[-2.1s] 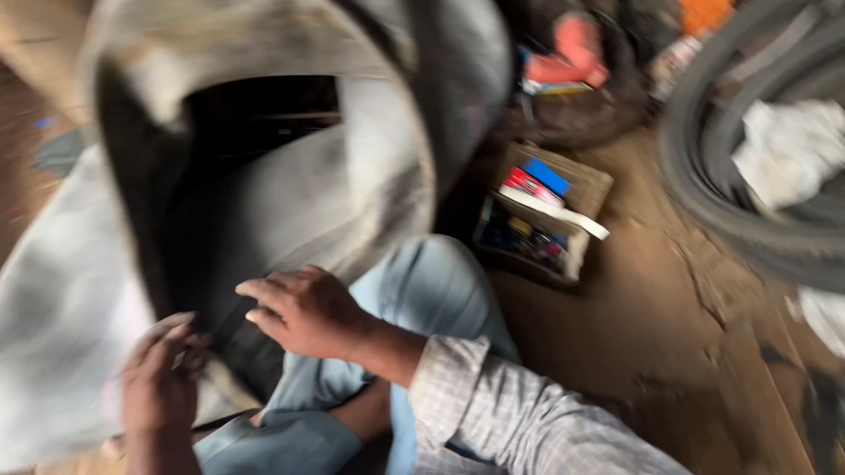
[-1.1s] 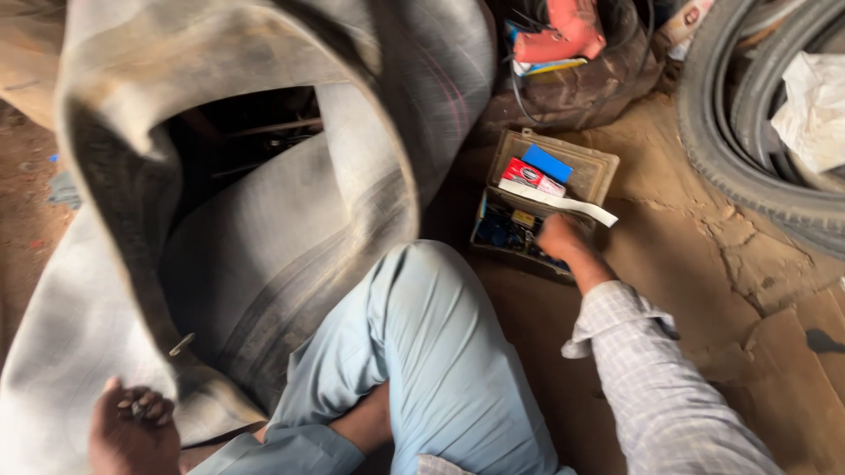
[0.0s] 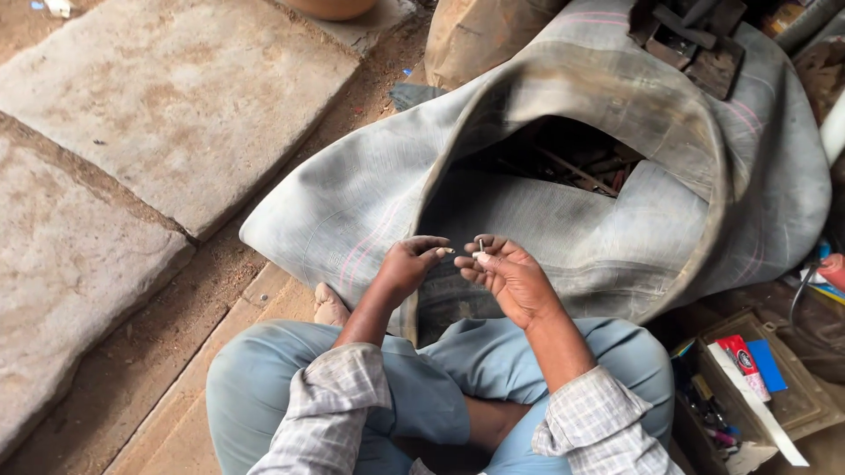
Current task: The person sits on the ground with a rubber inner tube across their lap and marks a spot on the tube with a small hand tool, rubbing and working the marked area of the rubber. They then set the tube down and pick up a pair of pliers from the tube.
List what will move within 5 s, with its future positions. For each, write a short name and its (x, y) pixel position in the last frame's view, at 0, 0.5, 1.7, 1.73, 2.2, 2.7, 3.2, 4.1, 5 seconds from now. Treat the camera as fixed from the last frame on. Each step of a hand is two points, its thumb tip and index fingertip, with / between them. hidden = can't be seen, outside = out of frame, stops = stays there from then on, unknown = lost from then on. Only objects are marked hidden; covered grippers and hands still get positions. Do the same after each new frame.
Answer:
small T-shaped metal valve tool: (481, 252) (466, 250) (458, 258) (458, 258) (462, 265) (456, 263) (458, 256) stops
left hand: (442, 252)/(447, 242) (448, 252)/(452, 243) (453, 259)/(462, 252) (453, 259)/(462, 253) (456, 260)/(462, 255) (456, 261)/(460, 258) (452, 256)/(459, 250) stops
right hand: (483, 256)/(477, 244) (470, 258)/(470, 241) (456, 263)/(458, 256) (457, 264)/(459, 256) (466, 271)/(459, 253) (461, 267)/(465, 256) (459, 260)/(464, 250) (459, 271)/(460, 230) (439, 253)/(468, 266)

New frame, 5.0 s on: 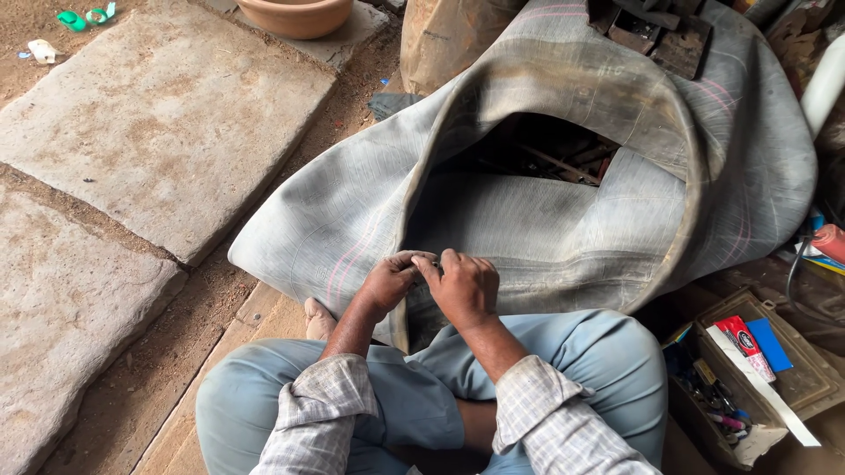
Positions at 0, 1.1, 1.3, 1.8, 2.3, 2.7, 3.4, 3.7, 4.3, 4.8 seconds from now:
small T-shaped metal valve tool: (434, 263) (421, 248) (421, 243) (418, 245) (424, 246) (419, 256) (419, 252) (403, 251) (424, 266) (439, 267)
left hand: (424, 265)/(433, 259) (415, 251)/(403, 245) (409, 251)/(397, 252) (435, 290)/(433, 280) (442, 310)/(446, 284) (405, 265)/(405, 249) (400, 258)/(399, 256) stops
right hand: (415, 263)/(445, 273) (426, 252)/(420, 244) (424, 247)/(419, 239) (426, 249)/(416, 236) (433, 252)/(423, 240) (425, 263)/(418, 245) (423, 264)/(427, 249) (398, 263)/(407, 243) (430, 255)/(421, 279) (437, 270)/(442, 262)

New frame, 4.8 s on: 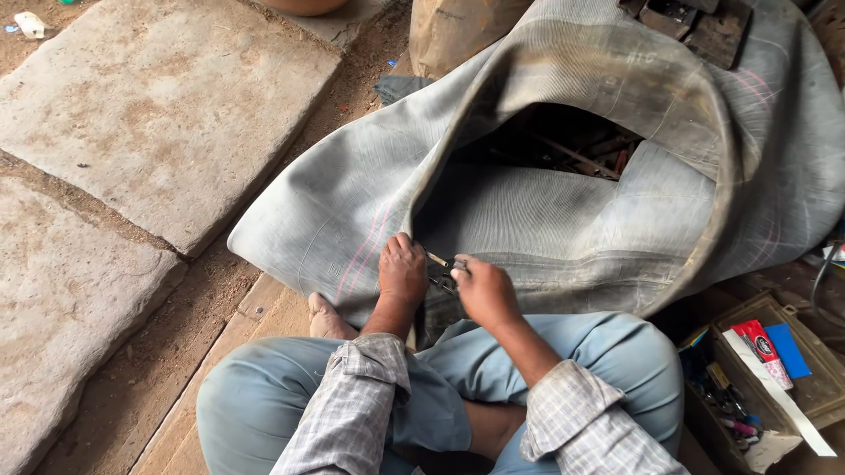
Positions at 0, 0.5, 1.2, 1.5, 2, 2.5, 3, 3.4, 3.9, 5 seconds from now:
small T-shaped metal valve tool: (454, 265) (449, 264) (444, 263) (443, 261) (443, 255) (443, 258) (440, 260) (438, 258) (433, 258) (440, 257)
left hand: (414, 257)/(409, 250) (412, 258)/(408, 251) (413, 258)/(408, 249) (416, 257)/(407, 250) (411, 255)/(420, 239) (429, 262)/(431, 248) (428, 259)/(429, 244) (430, 258)/(432, 245) stops
right hand: (452, 269)/(457, 260) (449, 270)/(450, 251) (443, 269)/(447, 262) (440, 271)/(448, 260) (438, 265)/(443, 242) (435, 268)/(439, 237) (438, 277)/(437, 237) (432, 278)/(442, 237) (431, 279)/(440, 240) (450, 258)/(448, 255)

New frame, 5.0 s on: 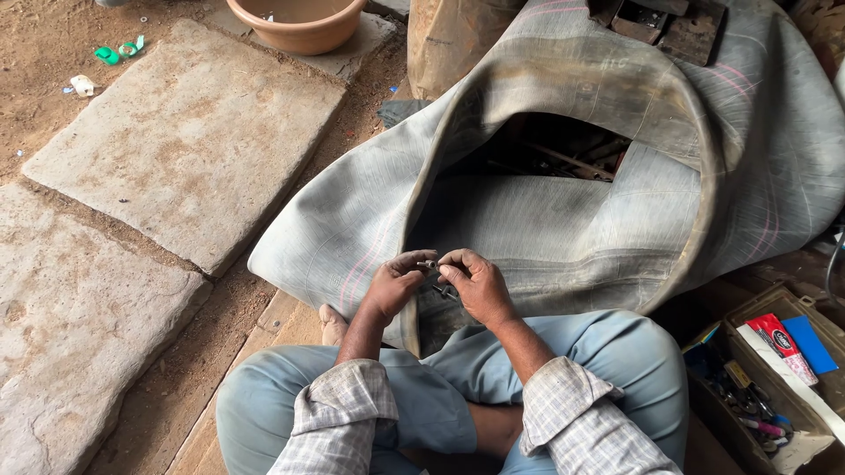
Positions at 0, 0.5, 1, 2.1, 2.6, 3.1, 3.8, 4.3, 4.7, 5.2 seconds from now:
left hand: (423, 274)/(433, 256) (424, 259)/(434, 252) (430, 264)/(434, 256) (434, 271)/(437, 262) (440, 267)/(439, 260) (441, 267)/(441, 259) (420, 254)/(437, 253) (438, 265)/(445, 254) stops
right hand: (443, 266)/(442, 263) (443, 266)/(442, 264) (440, 269)/(442, 268) (448, 286)/(428, 245) (436, 287)/(438, 255) (435, 286)/(440, 256) (442, 270)/(448, 267) (443, 267)/(450, 261) (444, 271)/(451, 268) (439, 276)/(447, 259)

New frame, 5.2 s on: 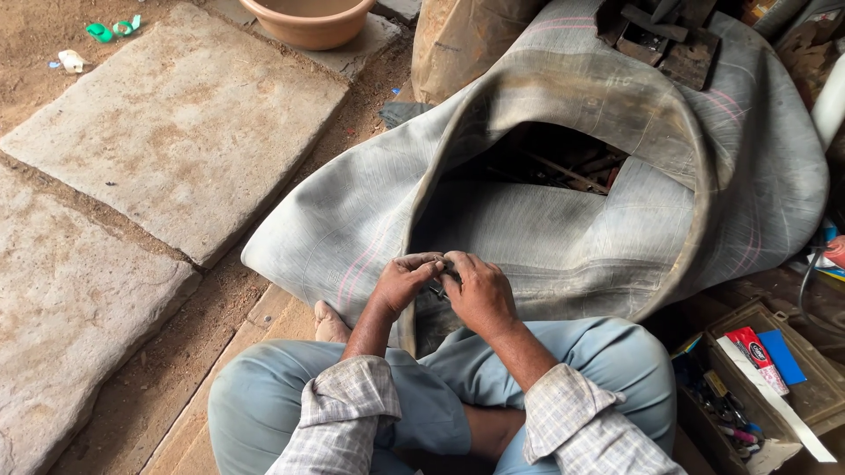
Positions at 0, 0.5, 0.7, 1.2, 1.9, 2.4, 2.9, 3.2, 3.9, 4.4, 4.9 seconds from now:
small T-shaped metal valve tool: (445, 268) (450, 273) (451, 276) (450, 276) (457, 274) (454, 280) (453, 275) (458, 272) (448, 275) (441, 273) (430, 280)
left hand: (437, 264)/(442, 257) (444, 273)/(447, 267) (445, 275)/(448, 268) (444, 275)/(449, 271) (445, 275)/(450, 270) (446, 274)/(452, 270) (446, 276)/(452, 272) (447, 276)/(451, 270) (432, 278)/(434, 264) (413, 270)/(413, 265) (410, 269)/(410, 265)
right hand: (441, 276)/(450, 260) (451, 281)/(456, 273) (452, 281)/(454, 275) (451, 283)/(455, 275) (452, 278)/(455, 279) (458, 286)/(457, 272) (450, 277)/(460, 280) (456, 273)/(466, 287) (442, 285)/(457, 266) (438, 272)/(459, 284) (431, 298)/(445, 277)

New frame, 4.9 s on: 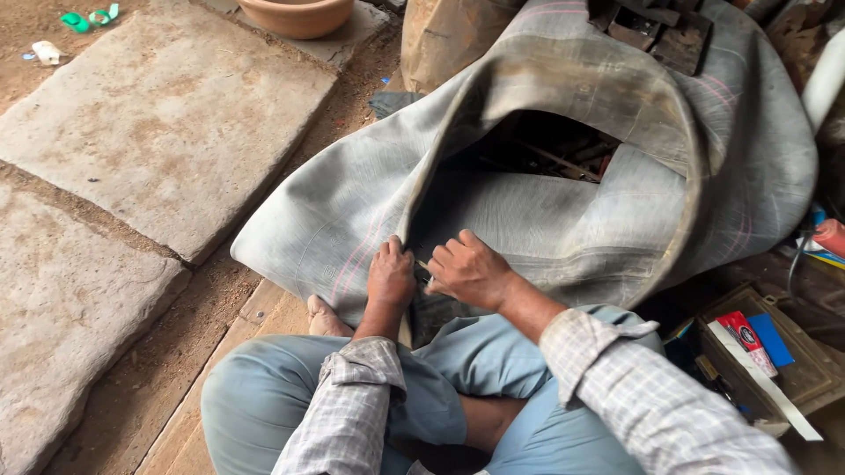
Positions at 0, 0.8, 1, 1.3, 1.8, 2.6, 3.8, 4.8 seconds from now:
small T-shaped metal valve tool: (430, 274) (436, 265) (444, 266) (431, 277) (447, 270) (428, 271) (440, 267) (426, 267)
right hand: (432, 293)/(446, 271) (437, 253)/(449, 274) (442, 259)/(460, 273) (434, 287)/(426, 253) (441, 258)/(446, 276) (428, 292)/(426, 251) (447, 253)/(452, 268) (423, 271)/(445, 273)

